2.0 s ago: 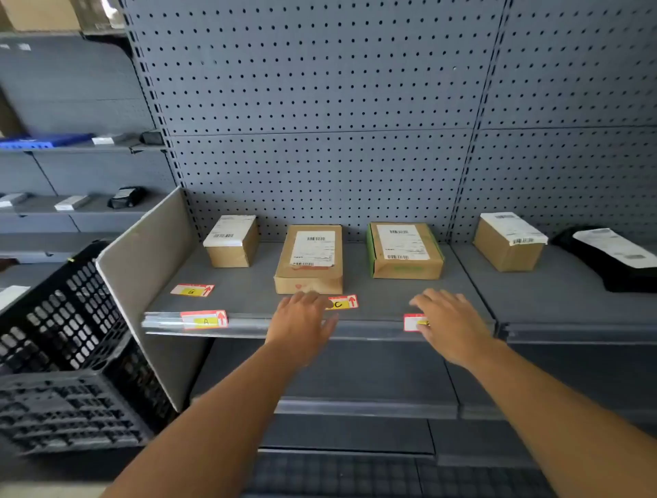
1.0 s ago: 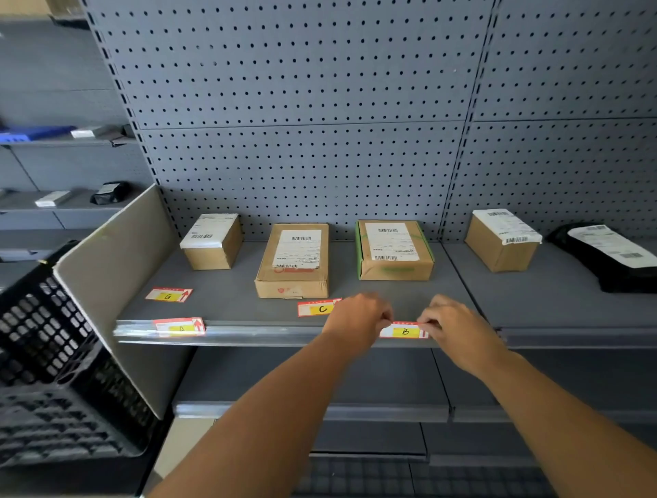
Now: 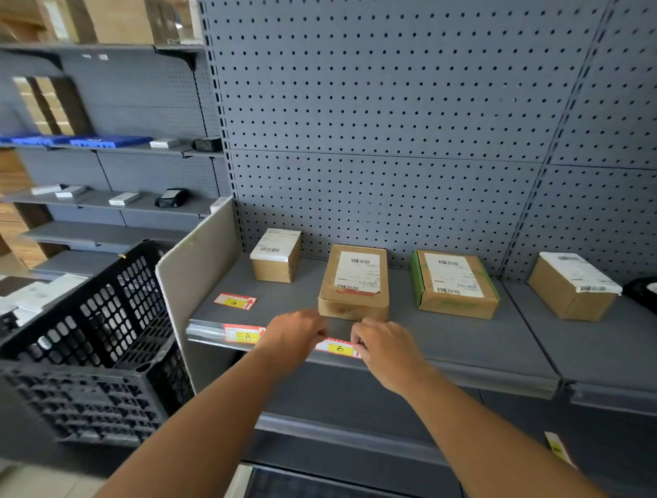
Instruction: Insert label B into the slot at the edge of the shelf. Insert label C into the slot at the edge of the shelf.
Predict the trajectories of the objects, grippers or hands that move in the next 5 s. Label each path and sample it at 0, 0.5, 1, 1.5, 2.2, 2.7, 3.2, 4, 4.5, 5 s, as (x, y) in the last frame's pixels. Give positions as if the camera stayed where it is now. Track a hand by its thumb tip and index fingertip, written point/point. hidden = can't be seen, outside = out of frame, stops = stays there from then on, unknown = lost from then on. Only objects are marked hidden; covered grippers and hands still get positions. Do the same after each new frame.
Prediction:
red and yellow label C: (382, 333) (382, 333) (382, 333) (381, 332) (406, 331) (494, 357) (476, 362) (469, 371) stops
left hand: (322, 332)/(325, 332) (320, 333)/(324, 332) (330, 324)/(327, 328) (363, 317)/(356, 328) (390, 325)/(386, 313) (477, 348)/(474, 344) (460, 355)/(457, 353) (453, 360)/(451, 360) (453, 356)/(451, 357) (458, 356)/(454, 347)
right hand: (352, 342)/(355, 342) (352, 343)/(352, 341) (380, 327)/(382, 317) (386, 337)/(389, 321) (416, 329)/(417, 329) (506, 354)/(509, 356) (491, 360)/(495, 363) (491, 368)/(499, 372) (489, 364)/(496, 364) (489, 366)/(502, 368)

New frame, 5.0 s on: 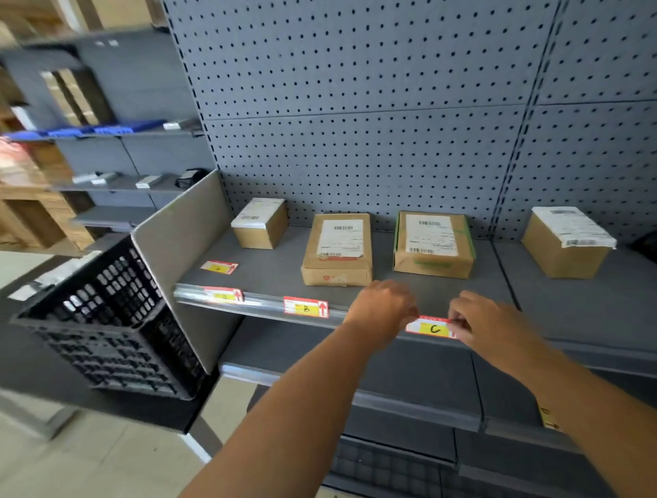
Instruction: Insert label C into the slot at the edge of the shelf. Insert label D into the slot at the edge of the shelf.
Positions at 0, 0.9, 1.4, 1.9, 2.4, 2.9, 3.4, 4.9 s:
red and yellow label G: (219, 267) (219, 267) (223, 266) (223, 250) (359, 253) outside outside outside
left hand: (415, 313)/(414, 304) (199, 260)/(205, 252) (216, 267)/(220, 258) (217, 252)/(214, 249) (347, 249)/(345, 248) outside outside outside
right hand: (447, 322)/(459, 324) (219, 267)/(234, 254) (218, 274)/(228, 263) (233, 249)/(232, 246) (373, 251)/(371, 252) outside outside outside

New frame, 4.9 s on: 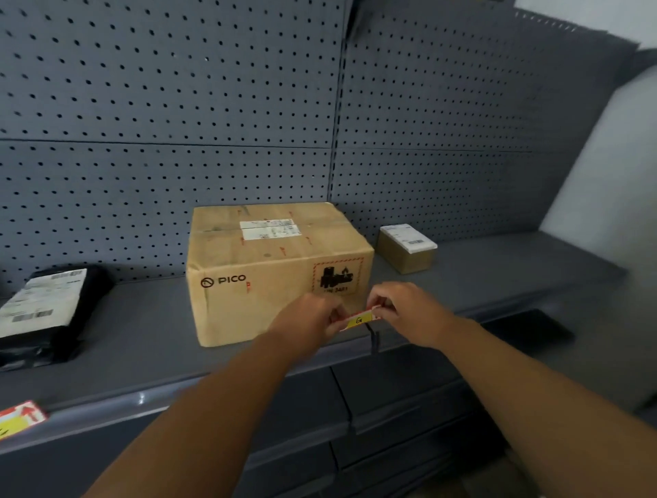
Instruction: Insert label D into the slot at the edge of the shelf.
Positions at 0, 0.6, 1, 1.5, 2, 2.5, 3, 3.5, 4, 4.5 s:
red and yellow label G: (359, 319) (437, 313) (445, 314) (452, 313) (444, 317) (444, 319) (444, 319) (442, 321) (437, 324) (443, 321)
left hand: (346, 323)/(345, 318) (430, 312)/(426, 309) (440, 311)/(435, 308) (446, 313)/(441, 308) (439, 317)/(436, 312) (440, 321)/(434, 315) (441, 318)/(437, 314) (435, 318)/(431, 316) (422, 322)/(423, 320) (425, 321)/(427, 320)
right hand: (375, 311)/(372, 314) (452, 305)/(452, 307) (461, 305)/(462, 308) (469, 305)/(469, 308) (464, 311)/(461, 313) (462, 309)/(460, 312) (463, 311)/(462, 312) (459, 312)/(461, 313) (453, 317)/(454, 310) (459, 314)/(465, 315)

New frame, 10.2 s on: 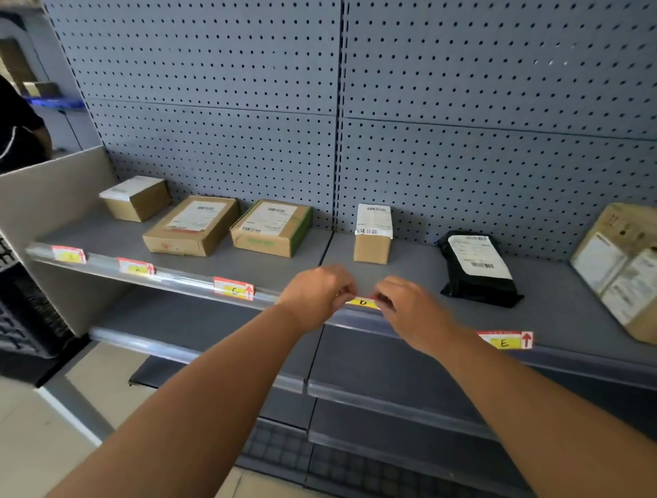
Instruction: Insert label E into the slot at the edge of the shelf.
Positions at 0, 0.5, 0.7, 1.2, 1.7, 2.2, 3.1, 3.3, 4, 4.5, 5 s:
left hand: (351, 295)/(352, 294) (351, 298)/(351, 298) (350, 300)/(349, 299) (353, 297)/(352, 299) (350, 299)/(350, 300) (349, 302)/(349, 301) (349, 300)/(347, 301) (358, 303)/(357, 304) (345, 300)/(345, 301) (353, 297)/(350, 300) (361, 304)/(359, 303)

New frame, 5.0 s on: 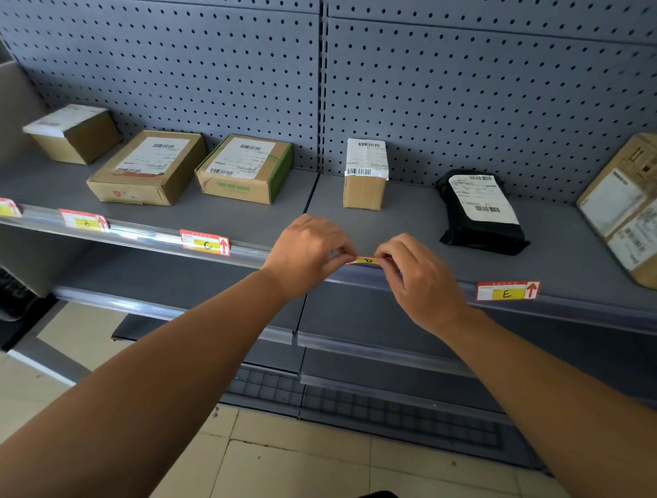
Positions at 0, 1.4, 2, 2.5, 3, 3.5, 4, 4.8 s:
red and yellow label D: (366, 261) (364, 268) (346, 265) (345, 258) (354, 270) (353, 272) stops
left hand: (354, 257)/(351, 256) (351, 259)/(344, 260) (330, 256)/(329, 257) (331, 253)/(330, 253) (343, 264)/(342, 264) stops
right hand: (384, 254)/(384, 256) (378, 270)/(380, 262) (379, 292)/(378, 272) (365, 293)/(377, 276) (376, 272)/(381, 277) (379, 274)/(382, 275) (382, 279)/(381, 276) (386, 282)/(385, 278)

